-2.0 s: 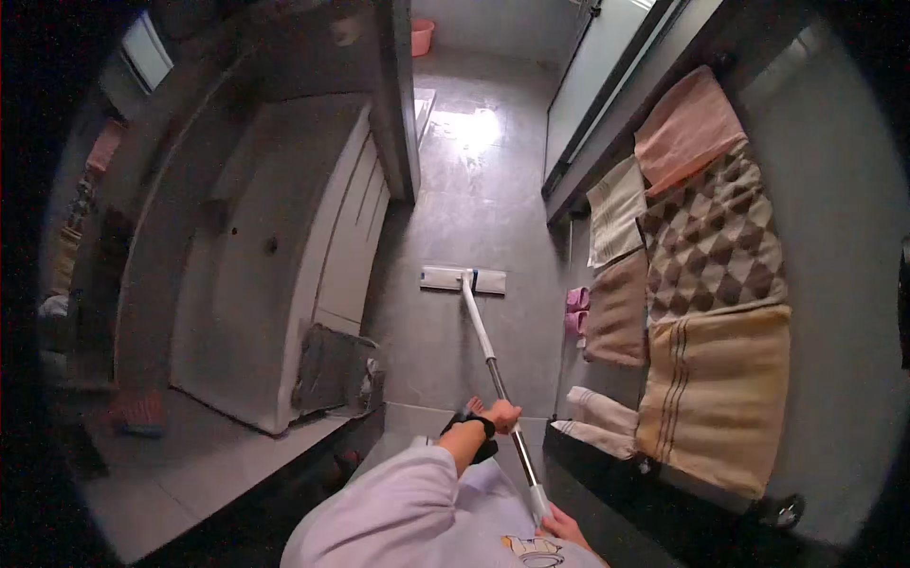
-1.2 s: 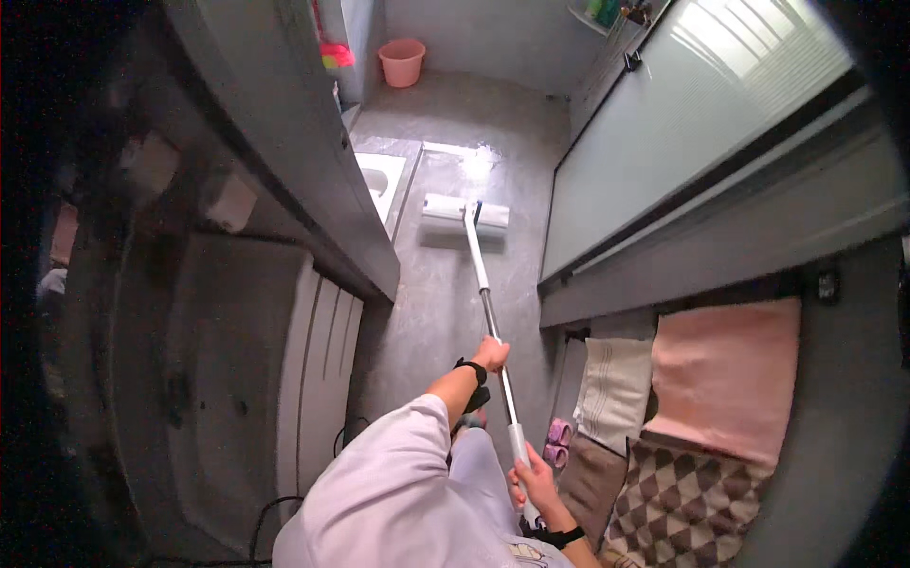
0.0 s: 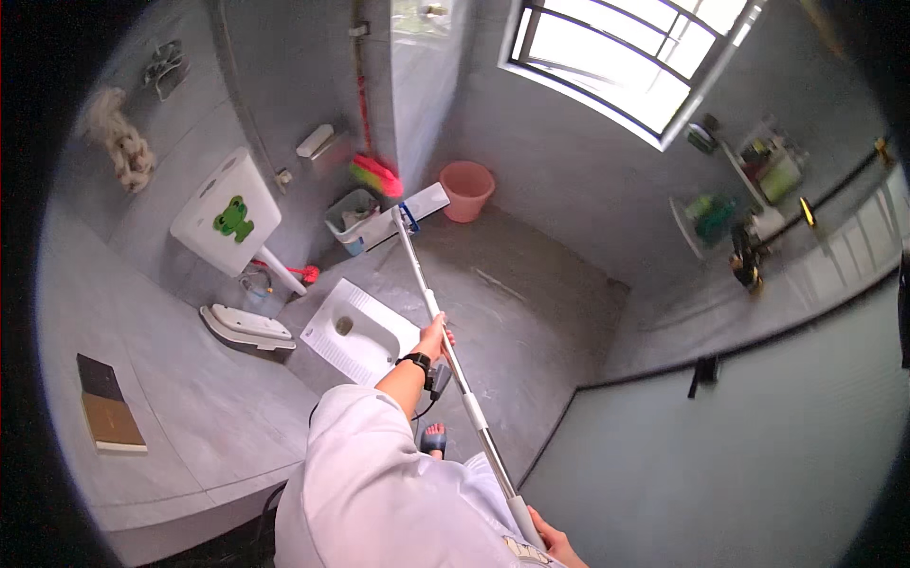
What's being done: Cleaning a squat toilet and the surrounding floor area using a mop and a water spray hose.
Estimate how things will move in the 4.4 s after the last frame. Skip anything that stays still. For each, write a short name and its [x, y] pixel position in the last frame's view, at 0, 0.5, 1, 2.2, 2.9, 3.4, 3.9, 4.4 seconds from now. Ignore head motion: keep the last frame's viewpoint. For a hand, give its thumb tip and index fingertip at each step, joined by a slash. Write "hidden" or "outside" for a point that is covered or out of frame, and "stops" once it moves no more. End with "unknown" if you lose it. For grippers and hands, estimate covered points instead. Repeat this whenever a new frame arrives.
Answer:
flat mop with white and steel handle: [432, 307] [406, 282] [431, 294] [462, 298] [534, 273] [535, 272] [531, 280] [512, 314]
left hand: [445, 316]/[445, 326] [418, 302]/[422, 308] [447, 305]/[453, 310] [490, 290]/[491, 294] [548, 269]/[544, 272] [547, 272]/[544, 275] [548, 278]/[550, 280] [537, 302]/[539, 305]
right hand: [546, 542]/[553, 506] [627, 378]/[606, 352] [652, 297]/[621, 288] [664, 260]/[638, 249] [702, 223]/[679, 216] [703, 221]/[679, 213] [705, 225]/[678, 217] [697, 253]/[665, 246]

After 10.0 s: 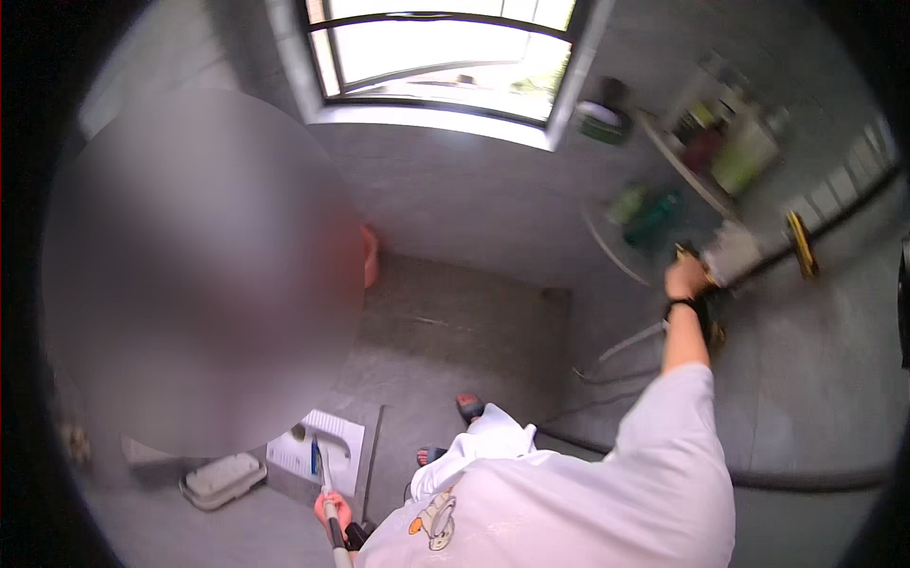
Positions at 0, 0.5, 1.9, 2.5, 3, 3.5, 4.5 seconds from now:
flat mop with white and steel handle: [330, 504] [327, 493] [336, 503] [346, 508] stops
brass spray nozzle with hose: [685, 254] [638, 298] [684, 258] [330, 368] [281, 437] [248, 433] [226, 427]
left hand: [322, 491]/[325, 491] [318, 482]/[324, 477] [323, 490]/[330, 489] [337, 501]/[344, 500] stops
right hand: [687, 265]/[693, 263] [639, 314]/[654, 300] [672, 263]/[681, 269] [331, 379]/[342, 374] [285, 443]/[293, 434] [252, 440]/[259, 431] [231, 431]/[236, 420]

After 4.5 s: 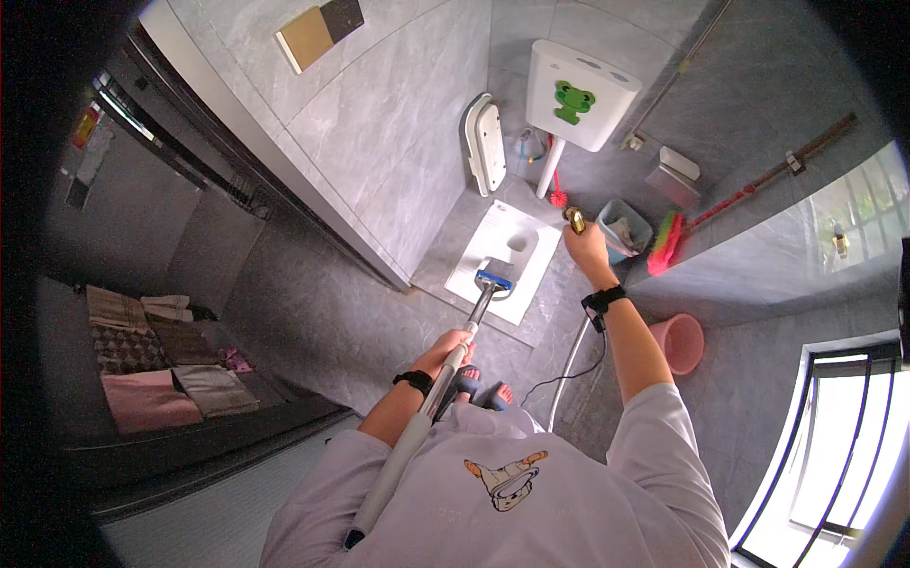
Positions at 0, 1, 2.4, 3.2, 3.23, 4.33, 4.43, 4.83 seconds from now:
flat mop with white and steel handle: [462, 345] [460, 340] [459, 331] [444, 310] [439, 310] [400, 313] [400, 313] [406, 293]
brass spray nozzle with hose: [574, 219] [586, 278] [579, 289] [539, 354] [542, 354] [552, 294] [553, 297] [573, 299]
left hand: [471, 333]/[471, 342] [466, 329]/[468, 339] [469, 320]/[471, 325] [461, 297]/[466, 305] [455, 296]/[461, 305] [407, 309]/[405, 316] [408, 314]/[406, 322] [407, 295]/[408, 301]
right hand: [571, 228]/[579, 234] [578, 284]/[582, 291] [573, 296]/[579, 305] [537, 363]/[542, 362] [540, 361]/[544, 361] [546, 298]/[550, 310] [548, 302]/[552, 311] [567, 304]/[569, 313]

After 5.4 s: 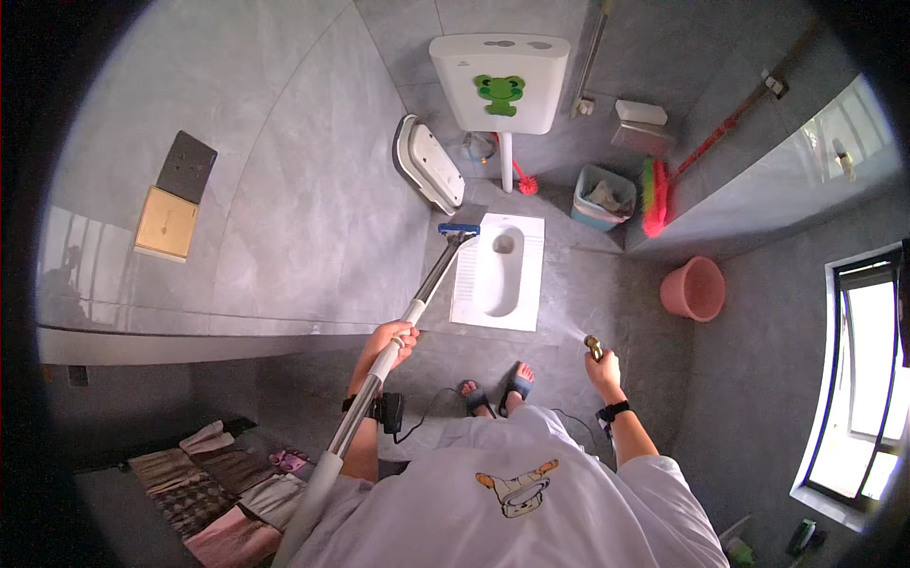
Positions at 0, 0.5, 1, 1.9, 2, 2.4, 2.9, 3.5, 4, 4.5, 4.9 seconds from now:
flat mop with white and steel handle: [402, 329] [407, 345] [402, 332] [422, 382] [422, 384] [426, 401] stops
brass spray nozzle with hose: [594, 346] [603, 339] [588, 328] [582, 319] [571, 317] [539, 311] [680, 295] [636, 291] [592, 300] [579, 302] [581, 299]
left hand: [408, 324]/[415, 325] [410, 340]/[420, 341] [407, 323]/[416, 326] [425, 377]/[430, 385] [426, 382]/[430, 389] [429, 397]/[433, 405] stops
right hand: [591, 354]/[596, 359] [597, 346]/[602, 353] [585, 334]/[592, 345] [576, 328]/[583, 336] [567, 326]/[574, 332] [540, 316]/[548, 322] [663, 289]/[660, 298] [622, 295]/[622, 306] [582, 307]/[583, 316] [570, 310]/[573, 321] [570, 306]/[572, 317]

